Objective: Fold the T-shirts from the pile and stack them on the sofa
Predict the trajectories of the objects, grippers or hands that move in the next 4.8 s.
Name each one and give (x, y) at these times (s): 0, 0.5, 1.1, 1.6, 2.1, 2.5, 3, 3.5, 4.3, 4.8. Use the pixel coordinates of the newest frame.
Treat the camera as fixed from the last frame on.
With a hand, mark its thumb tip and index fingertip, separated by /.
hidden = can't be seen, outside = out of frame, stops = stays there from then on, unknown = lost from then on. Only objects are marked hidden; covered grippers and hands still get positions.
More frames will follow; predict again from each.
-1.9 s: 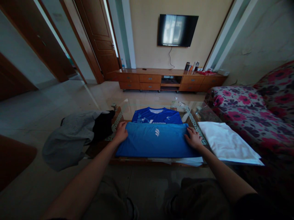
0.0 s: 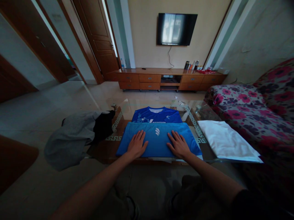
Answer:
blue marathon T-shirt: (157, 133) (157, 133) (157, 133) (157, 133) (157, 134) (157, 134) (158, 132) (159, 141) stops
left hand: (147, 142)/(146, 133) (134, 139)/(131, 131) (134, 130)/(130, 123) (136, 118)/(131, 113) (137, 113)/(137, 109) (138, 111)/(139, 110) (136, 109)/(137, 108) (129, 141)/(132, 138) (143, 146)/(148, 145) (140, 145)/(142, 146)
right hand: (168, 144)/(169, 134) (182, 142)/(184, 133) (179, 132)/(184, 125) (177, 118)/(180, 115) (177, 113)/(177, 110) (175, 111)/(175, 109) (179, 110)/(178, 109) (187, 140)/(185, 136) (179, 146)/(177, 145) (175, 141)/(177, 145)

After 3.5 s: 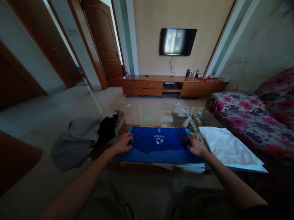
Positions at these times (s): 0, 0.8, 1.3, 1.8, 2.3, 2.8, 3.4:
left hand: (130, 144)/(134, 141) (144, 150)/(149, 148) (141, 149)/(143, 149) (153, 133)/(154, 127) (155, 134)/(155, 127) (144, 131)/(139, 125) (147, 133)/(145, 126)
right hand: (188, 145)/(185, 141) (180, 151)/(177, 150) (175, 146)/(178, 150) (162, 134)/(164, 126) (157, 134)/(160, 127) (174, 133)/(179, 127) (175, 134)/(179, 126)

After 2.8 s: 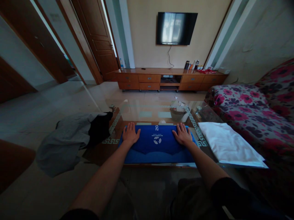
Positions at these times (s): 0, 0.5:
left hand: (140, 130)/(135, 123) (144, 132)/(142, 125)

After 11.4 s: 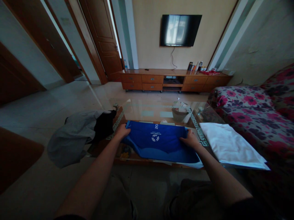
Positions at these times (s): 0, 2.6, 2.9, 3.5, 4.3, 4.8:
blue marathon T-shirt: (158, 141) (168, 139) (168, 140) (169, 140) (170, 142) (171, 146)
left hand: (130, 131)/(129, 130) (178, 148)/(183, 149) (183, 156)/(187, 158) (188, 160)/(189, 164) (162, 149)/(162, 140) (160, 150)/(160, 141)

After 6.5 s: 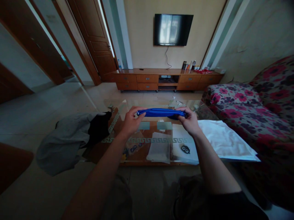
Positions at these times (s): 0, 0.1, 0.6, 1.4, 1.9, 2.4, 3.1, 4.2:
blue marathon T-shirt: (161, 112) (160, 117) (160, 136) (160, 137) (160, 137) (160, 139) (161, 142) (162, 142)
left hand: (145, 114)/(146, 110) (146, 124)/(148, 120) (145, 154)/(148, 152) (163, 147)/(163, 135) (165, 149)/(165, 138) (171, 157)/(172, 145) (179, 162)/(183, 155) (183, 190)/(182, 186)
right hand: (177, 116)/(176, 111) (175, 125)/(173, 120) (176, 151)/(174, 147) (162, 137)/(163, 129) (165, 138)/(168, 131) (172, 134)/(175, 130) (172, 134)/(174, 138) (174, 137)/(177, 139)

